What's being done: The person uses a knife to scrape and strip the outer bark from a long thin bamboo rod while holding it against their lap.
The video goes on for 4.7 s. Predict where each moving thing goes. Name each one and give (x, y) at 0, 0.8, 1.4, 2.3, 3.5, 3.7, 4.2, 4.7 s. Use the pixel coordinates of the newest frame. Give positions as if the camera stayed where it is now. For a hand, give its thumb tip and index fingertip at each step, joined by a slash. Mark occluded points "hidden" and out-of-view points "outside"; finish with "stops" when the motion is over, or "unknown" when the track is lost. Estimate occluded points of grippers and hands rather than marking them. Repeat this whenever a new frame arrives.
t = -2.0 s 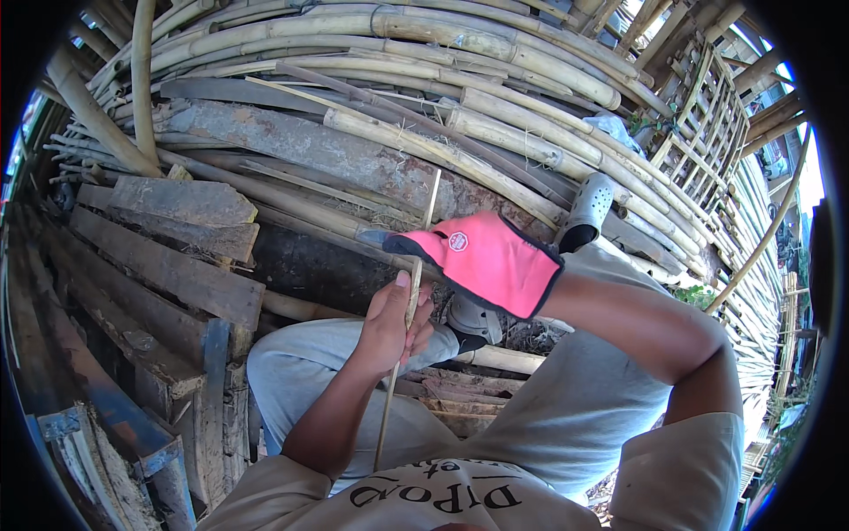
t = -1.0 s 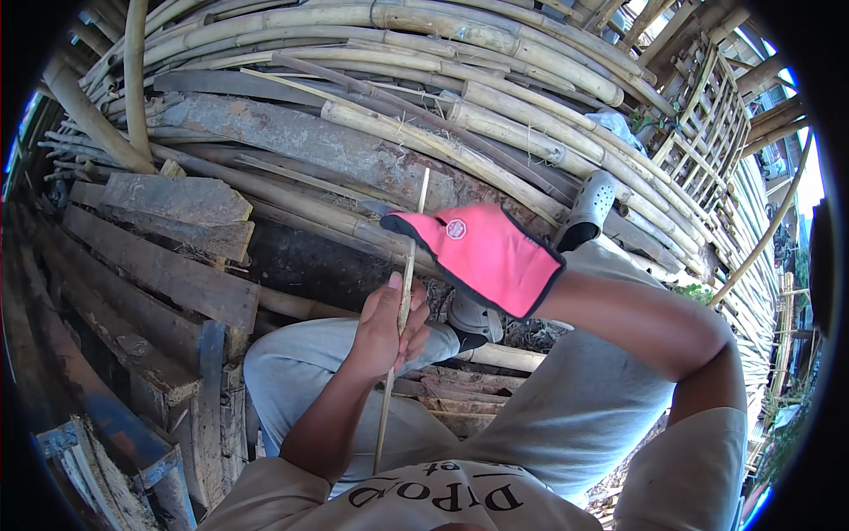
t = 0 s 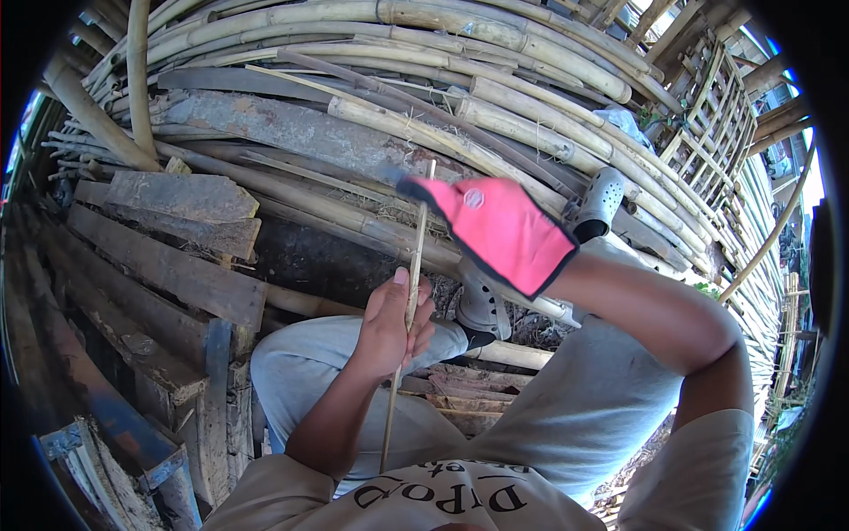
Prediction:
small steel knife: (394, 175) (382, 212) (402, 156) (398, 164) (379, 232) (383, 255) (389, 260) (418, 272)
left hand: (396, 263)/(421, 300) (397, 264)/(422, 300) (397, 265)/(422, 302) (395, 265)/(421, 302) (394, 262)/(415, 287) (395, 264)/(416, 286) (404, 270)/(428, 279) (393, 256)/(414, 271)
right hand: (443, 212)/(445, 212) (441, 222)/(436, 214) (430, 210)/(455, 205) (439, 212)/(443, 218) (439, 256)/(422, 239) (446, 280)/(414, 257) (444, 278)/(449, 301) (446, 292)/(472, 317)

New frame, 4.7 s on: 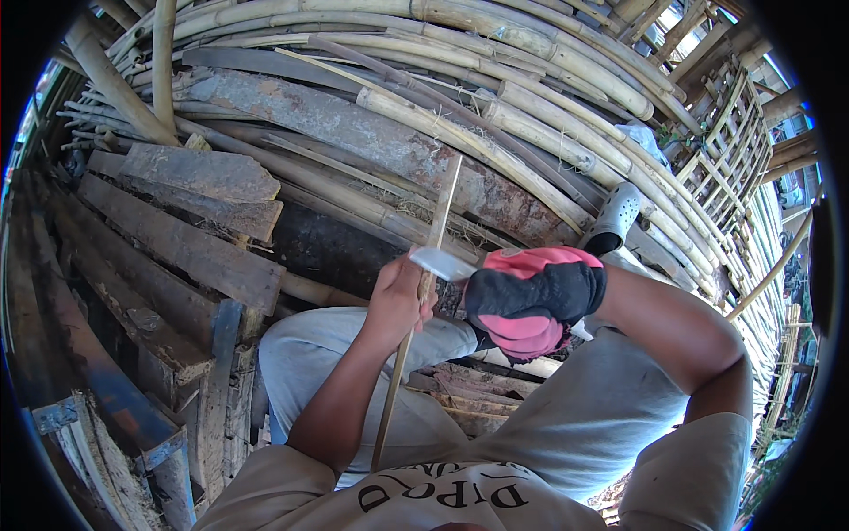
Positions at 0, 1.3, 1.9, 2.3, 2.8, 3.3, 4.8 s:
thin bamboo strip: (419, 303) (431, 315) (428, 306) (427, 307) (435, 314) (455, 323) (433, 318)
small steel knife: (448, 267) (440, 250) (446, 204) (425, 254) (417, 278) (503, 116) (411, 276)
left hand: (419, 250)/(438, 267) (435, 257)/(455, 293) (427, 246)/(447, 285) (429, 250)/(446, 284) (438, 267)/(452, 293) (453, 272)/(468, 311) (437, 273)/(442, 311)
right hand: (475, 289)/(497, 315) (462, 258)/(480, 245) (481, 200)/(509, 203) (465, 251)/(493, 240) (446, 277)/(491, 257) (521, 130)/(516, 118) (441, 269)/(490, 258)

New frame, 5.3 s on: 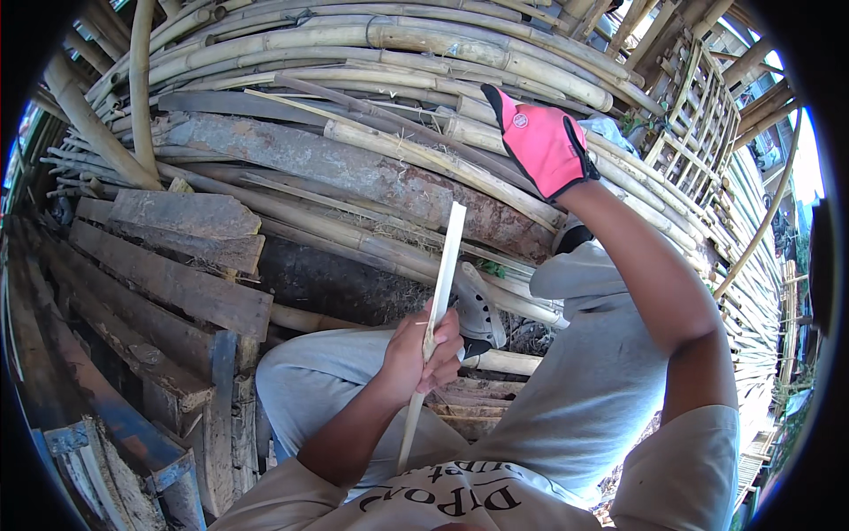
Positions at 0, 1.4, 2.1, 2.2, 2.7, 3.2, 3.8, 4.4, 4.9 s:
thin bamboo strip: (432, 332) (405, 326) (397, 324) (402, 324) (391, 320) (405, 324) (396, 324) (462, 340) (415, 325)
small steel knife: (483, 112) (390, 289) (386, 241) (377, 278) (452, 128) (389, 300) (382, 245) (387, 264) (390, 280)
left hand: (430, 300)/(435, 335) (409, 288)/(411, 319) (395, 274)/(407, 308) (399, 278)/(409, 313) (403, 279)/(404, 309) (414, 298)/(410, 316) (395, 276)/(406, 309) (433, 301)/(451, 340) (402, 279)/(422, 315)
right hand: (496, 110)/(504, 107) (412, 277)/(463, 261) (420, 227)/(455, 224) (408, 267)/(452, 259) (493, 139)/(474, 110) (406, 277)/(453, 261) (431, 224)/(443, 217) (502, 116)/(519, 134) (431, 279)/(443, 269)

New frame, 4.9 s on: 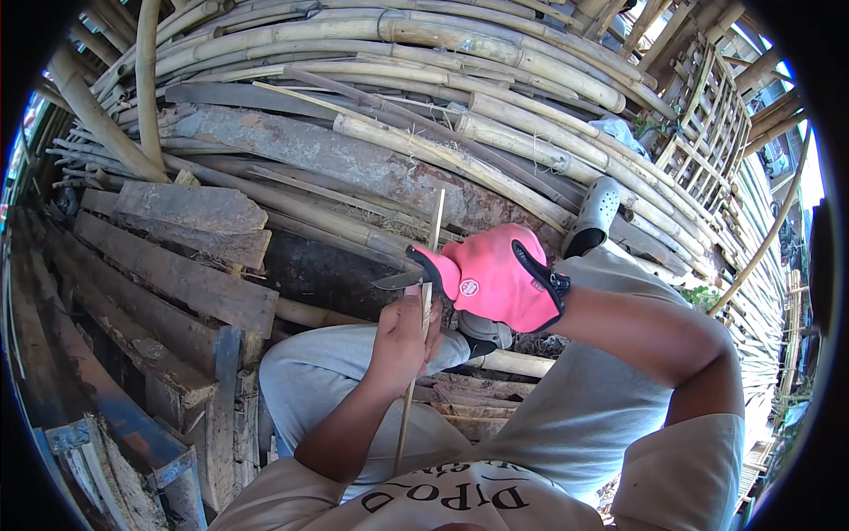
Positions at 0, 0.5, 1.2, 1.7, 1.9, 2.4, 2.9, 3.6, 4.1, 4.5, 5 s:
thin bamboo strip: (424, 327) (439, 335) (417, 321) (415, 327) (411, 328) (410, 325) (416, 322) (416, 333) (415, 331) (434, 334) (416, 326)
small steel knife: (401, 280) (493, 105) (408, 214) (399, 253) (387, 281) (432, 180) (403, 273) (391, 284) (409, 291) (423, 296) (426, 201)
left hand: (413, 280)/(432, 317) (433, 288)/(449, 328) (419, 282)/(439, 319) (404, 275)/(423, 309) (406, 277)/(423, 311) (405, 275)/(420, 309) (412, 274)/(427, 306) (413, 282)/(428, 315) (423, 290)/(425, 315) (445, 307)/(446, 338) (405, 272)/(425, 316)
right hand: (442, 281)/(455, 270) (515, 123)/(511, 96) (459, 187)/(473, 184) (440, 238)/(442, 223) (421, 254)/(452, 266) (458, 175)/(474, 182) (428, 239)/(456, 244) (421, 262)/(453, 273) (500, 158)/(503, 146) (464, 228)/(489, 239) (489, 226)/(448, 195)

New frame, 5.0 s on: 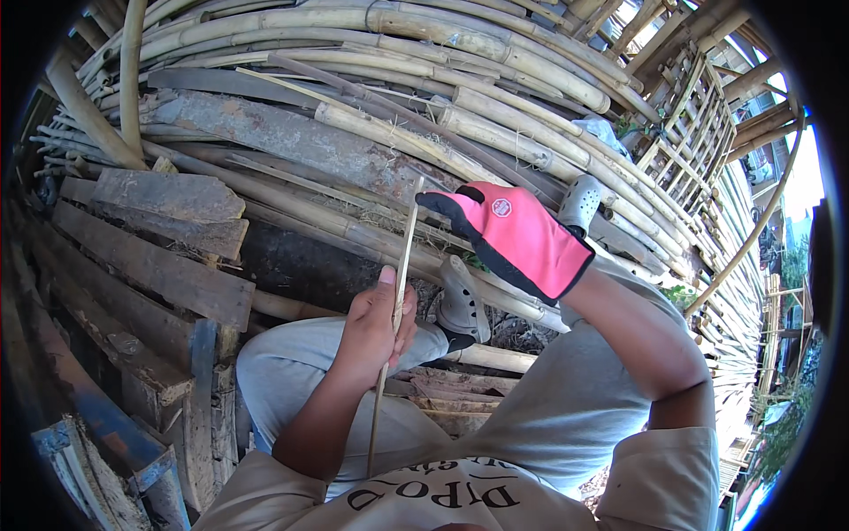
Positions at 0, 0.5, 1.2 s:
thin bamboo strip: (397, 319) (413, 331) (414, 335)
left hand: (386, 262)/(406, 308) (405, 272)/(432, 306) (403, 277)/(426, 315)
right hand: (474, 218)/(433, 185) (470, 217)/(451, 196) (468, 232)/(431, 194)

